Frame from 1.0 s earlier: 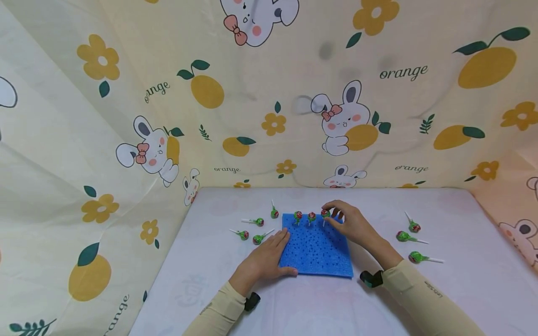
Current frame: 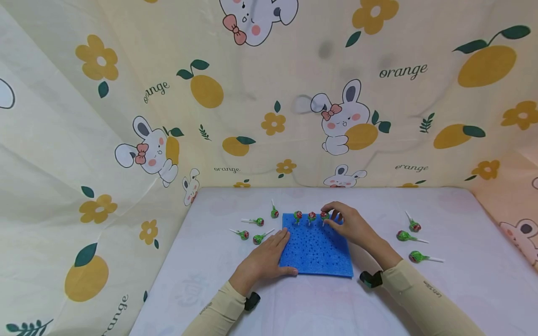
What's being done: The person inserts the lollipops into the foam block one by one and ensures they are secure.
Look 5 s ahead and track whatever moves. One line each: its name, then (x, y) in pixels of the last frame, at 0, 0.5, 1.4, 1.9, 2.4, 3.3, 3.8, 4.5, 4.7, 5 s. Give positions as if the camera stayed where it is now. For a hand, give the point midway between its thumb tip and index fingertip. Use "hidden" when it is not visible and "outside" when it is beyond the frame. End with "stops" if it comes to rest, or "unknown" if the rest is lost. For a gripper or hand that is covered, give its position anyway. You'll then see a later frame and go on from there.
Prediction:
right hand: (328, 216) (328, 217) (328, 218) (333, 218) (351, 220) (390, 230) (406, 238) (402, 238) (402, 238) (398, 237)

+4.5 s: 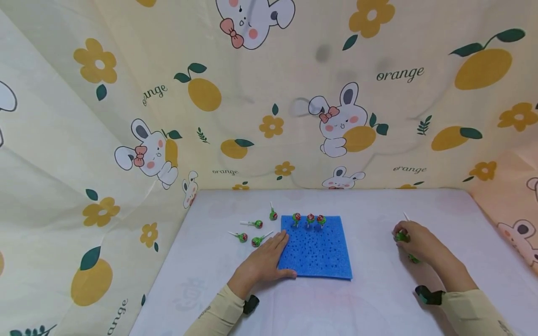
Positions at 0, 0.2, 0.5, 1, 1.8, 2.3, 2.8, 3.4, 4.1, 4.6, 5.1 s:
green and red lollipop: (401, 236) (400, 237) (396, 236) (387, 234) (366, 226) (358, 223) (352, 221) (342, 219) (331, 220) (324, 221) (318, 221)
right hand: (401, 239) (400, 239) (397, 238) (386, 238) (367, 226) (360, 224) (354, 221) (344, 218) (333, 220) (326, 221) (321, 222)

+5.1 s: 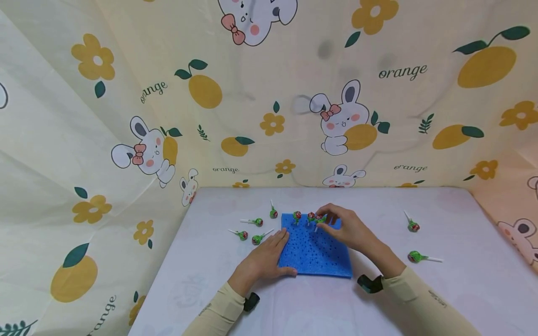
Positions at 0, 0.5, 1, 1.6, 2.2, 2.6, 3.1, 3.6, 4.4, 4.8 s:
green and red lollipop: (319, 220) (313, 221) (309, 222) (304, 223) (299, 224) stops
right hand: (322, 221) (316, 222) (312, 223) (306, 224) (301, 224) (301, 225) stops

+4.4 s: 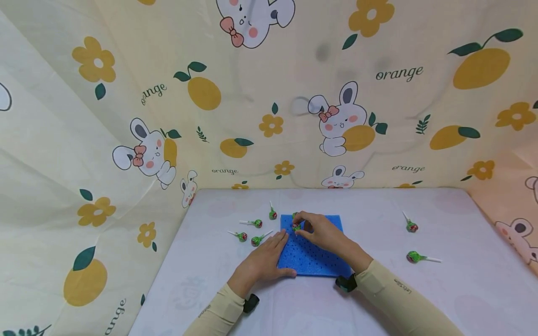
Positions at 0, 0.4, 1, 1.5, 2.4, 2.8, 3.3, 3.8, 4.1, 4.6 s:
right hand: (299, 228) (299, 229) (301, 228) (306, 228) (322, 231) (333, 233) (350, 231) (368, 227) (380, 225) (399, 223)

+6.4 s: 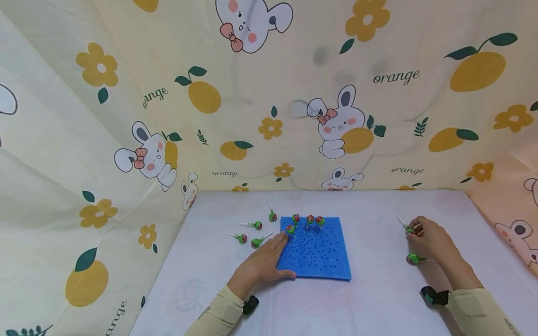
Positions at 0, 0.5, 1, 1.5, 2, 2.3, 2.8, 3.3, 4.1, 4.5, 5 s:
green and red lollipop: (410, 230) (407, 223) (393, 220) (381, 219) (368, 219) (361, 219) (348, 219) (338, 222) (322, 225) (319, 227) (316, 228)
right hand: (415, 232) (410, 226) (394, 223) (382, 221) (372, 219) (365, 220) (352, 219) (342, 224) (327, 227) (323, 229) (319, 231)

